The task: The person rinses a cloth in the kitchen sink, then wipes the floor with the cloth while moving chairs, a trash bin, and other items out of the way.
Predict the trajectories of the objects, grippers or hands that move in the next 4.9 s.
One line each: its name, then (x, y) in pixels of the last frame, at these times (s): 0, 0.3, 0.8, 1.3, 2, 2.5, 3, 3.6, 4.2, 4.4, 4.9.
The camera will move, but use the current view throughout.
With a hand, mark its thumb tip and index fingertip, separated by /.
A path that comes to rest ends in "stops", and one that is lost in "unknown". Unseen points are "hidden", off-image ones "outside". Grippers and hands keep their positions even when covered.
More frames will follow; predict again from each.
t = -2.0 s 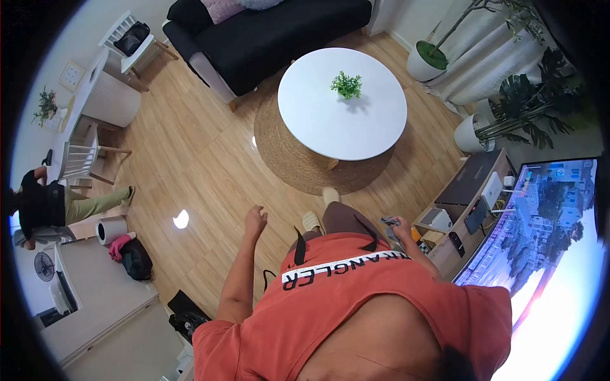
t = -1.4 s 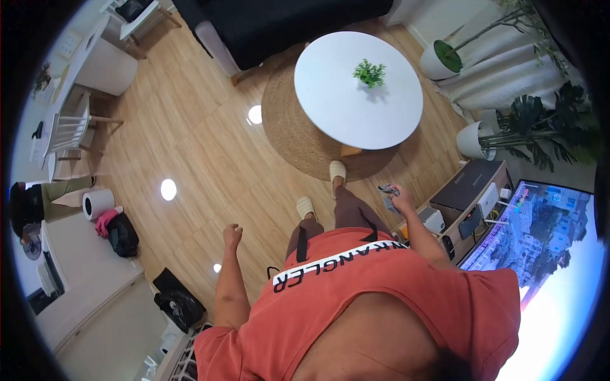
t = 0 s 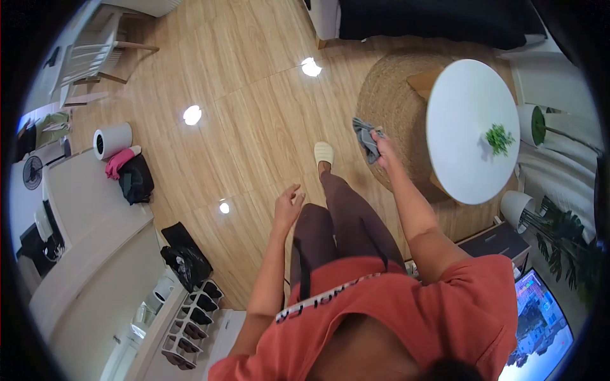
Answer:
gray cloth: (366, 139) (324, 90) (322, 116) (328, 135) (124, 205) (85, 199) (70, 183) (53, 132) (44, 140) (41, 146) (38, 169)
left hand: (302, 194)/(297, 185) (298, 162)/(294, 156) (285, 160)/(283, 157) (272, 175)/(272, 170) (127, 222)/(136, 212) (81, 197)/(84, 183) (66, 184)/(67, 180) (50, 134)/(52, 131) (43, 144)/(44, 141) (40, 149)/(40, 147) (37, 172)/(37, 170)
right hand: (370, 130)/(368, 129) (326, 84)/(327, 85) (318, 124)/(320, 117) (324, 136)/(329, 132) (122, 210)/(128, 201) (85, 210)/(82, 195) (64, 154)/(66, 150) (49, 117)/(51, 115) (34, 139)/(35, 139) (35, 142)/(36, 141) (35, 155)/(36, 154)

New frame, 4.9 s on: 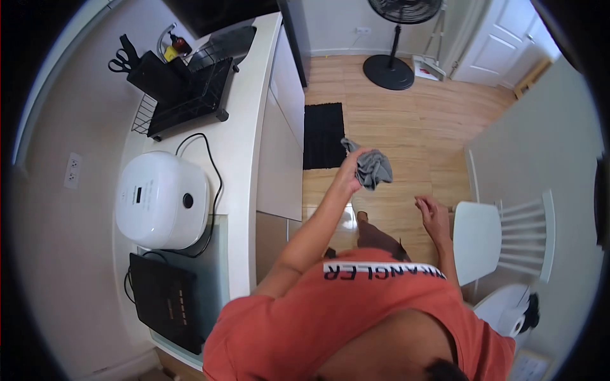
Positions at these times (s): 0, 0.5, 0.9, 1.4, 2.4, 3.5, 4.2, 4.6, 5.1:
gray cloth: (372, 168) (307, 54) (258, 20) (224, 49) (217, 70) (218, 63) (226, 67) (225, 75) (227, 70)
chrome faucet: (169, 40) (169, 40) (169, 40) (173, 46) (177, 56) stops
left hand: (367, 147)/(375, 150) (297, 41)/(306, 44) (252, 17)/(254, 17) (210, 54)/(215, 54) (211, 67)/(209, 71) (203, 66)/(206, 66) (212, 73)/(217, 71) (212, 77)/(216, 80) (228, 81)/(229, 77)
right hand: (421, 201)/(419, 199) (309, 46)/(307, 42) (255, 11)/(255, 13) (184, 58)/(174, 56) (179, 57)/(170, 61) (218, 60)/(213, 65) (216, 64)/(220, 65) (232, 68)/(225, 71) (216, 64)/(219, 65)

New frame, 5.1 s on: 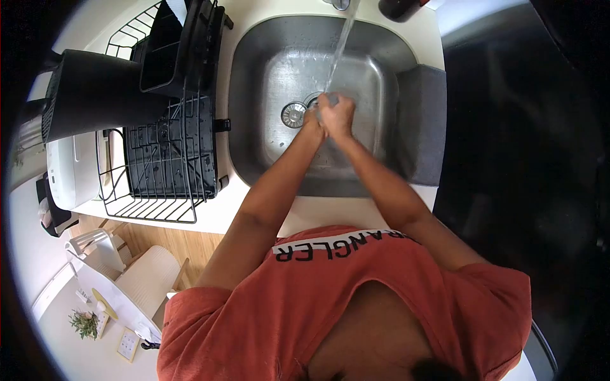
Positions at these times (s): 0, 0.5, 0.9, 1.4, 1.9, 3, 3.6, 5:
gray cloth: (326, 107) (330, 114) (334, 117) (348, 96) (279, 103) (336, 95) (322, 110) hidden
round metal sink strainer: (294, 114) (294, 114) (294, 114) (290, 103) hidden (272, 97) stops
left hand: (314, 103)/(327, 103) (327, 100)/(327, 97) (325, 102)/(333, 105) (309, 105)/(305, 97) (271, 75)/(267, 67) (318, 93)/(324, 89) (317, 92)/(328, 91) (389, 86)/(388, 79)
right hand: (321, 95)/(327, 96) (346, 115)/(343, 99) (327, 97)/(329, 97) (366, 75)/(369, 79) (285, 113)/(280, 103) (346, 81)/(348, 78) (314, 103)/(316, 100) (333, 2)/(353, 31)

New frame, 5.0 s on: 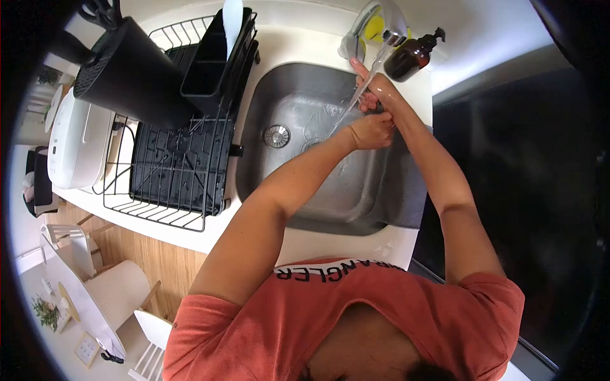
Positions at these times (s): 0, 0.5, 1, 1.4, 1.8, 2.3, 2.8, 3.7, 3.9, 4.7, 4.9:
gray cloth: hidden (358, 143) (328, 188) (293, 240) (241, 317) (94, 282) (54, 252) (34, 181) (33, 167) (45, 111) (56, 108)
left hand: (384, 138)/(384, 131) (372, 166)/(373, 158) (361, 193)/(366, 181) (362, 199)/(360, 191) (261, 327)/(261, 333) (88, 290)/(78, 276) (57, 256)/(54, 249) (33, 184)/(35, 179) (32, 171)/(34, 170) (43, 112)/(42, 111) (55, 108)/(55, 107)
right hand: (353, 60)/(363, 87) (317, 118)/(336, 131) (312, 165)/(318, 169) (307, 180)/(314, 179) (238, 332)/(221, 288) (87, 271)/(89, 261) (46, 251)/(46, 246) (30, 172)/(31, 171) (31, 159)/(32, 157) (47, 103)/(47, 108) (56, 105)/(58, 106)

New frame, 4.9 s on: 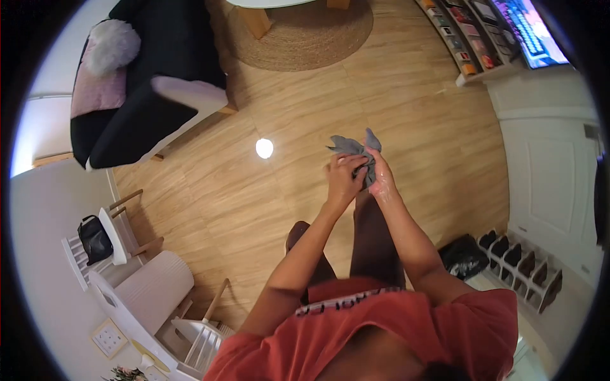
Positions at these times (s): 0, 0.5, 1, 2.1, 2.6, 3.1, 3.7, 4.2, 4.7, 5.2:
gray cloth: (360, 157) (345, 81) (331, 92) (267, 87) (357, 74) (352, 76) (335, 84) (321, 91) (314, 125) (337, 91)
round woven jute rug: (297, 30) (297, 30) (297, 30) (297, 30) (305, 28) (310, 30) (290, 35) (283, 38) (276, 45) (276, 45)
left hand: (363, 173)/(362, 156) (303, 133)/(290, 121) (298, 134)/(285, 117) (292, 127)/(286, 117) (273, 65)/(269, 67) (276, 63)/(274, 65) (281, 66)/(279, 66) (283, 66)/(282, 67) (284, 122)/(278, 116) (282, 164)/(270, 146)
right hand: (369, 146)/(364, 139) (339, 78)/(344, 72) (327, 96)/(323, 91) (269, 93)/(260, 93) (352, 78)/(354, 69) (344, 79)/(348, 71) unknown

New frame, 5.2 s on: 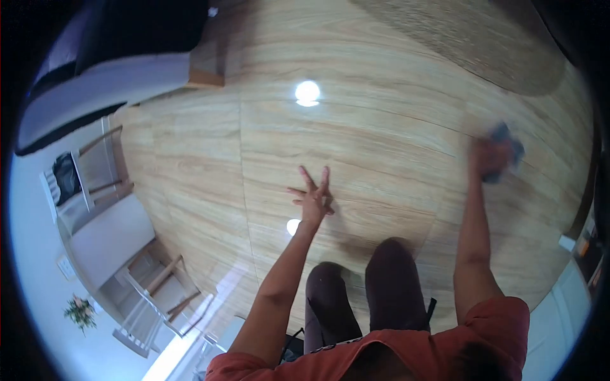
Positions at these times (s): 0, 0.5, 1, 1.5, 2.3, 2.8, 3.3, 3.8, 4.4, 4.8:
gray cloth: (499, 152) (276, 136) (380, 168) (180, 183) (284, 201) (296, 241) (177, 195) (222, 221) (303, 244) (377, 269)
left hand: (329, 212)/(325, 169) (323, 213)/(313, 188) (256, 232)/(241, 227) (256, 234)/(249, 225) (253, 233)/(240, 227) (233, 251)/(222, 247) (234, 251)/(226, 247) (230, 255)/(219, 252) (238, 249)/(222, 251) (343, 262)/(348, 251)
right hand: (488, 136)/(508, 137) (266, 146)/(257, 137) (369, 154)/(383, 144) (179, 193)/(175, 188) (275, 200)/(269, 189) (303, 256)/(289, 249) (174, 204)/(167, 197) (222, 229)/(213, 219) (294, 244)/(291, 234) (368, 274)/(363, 265)

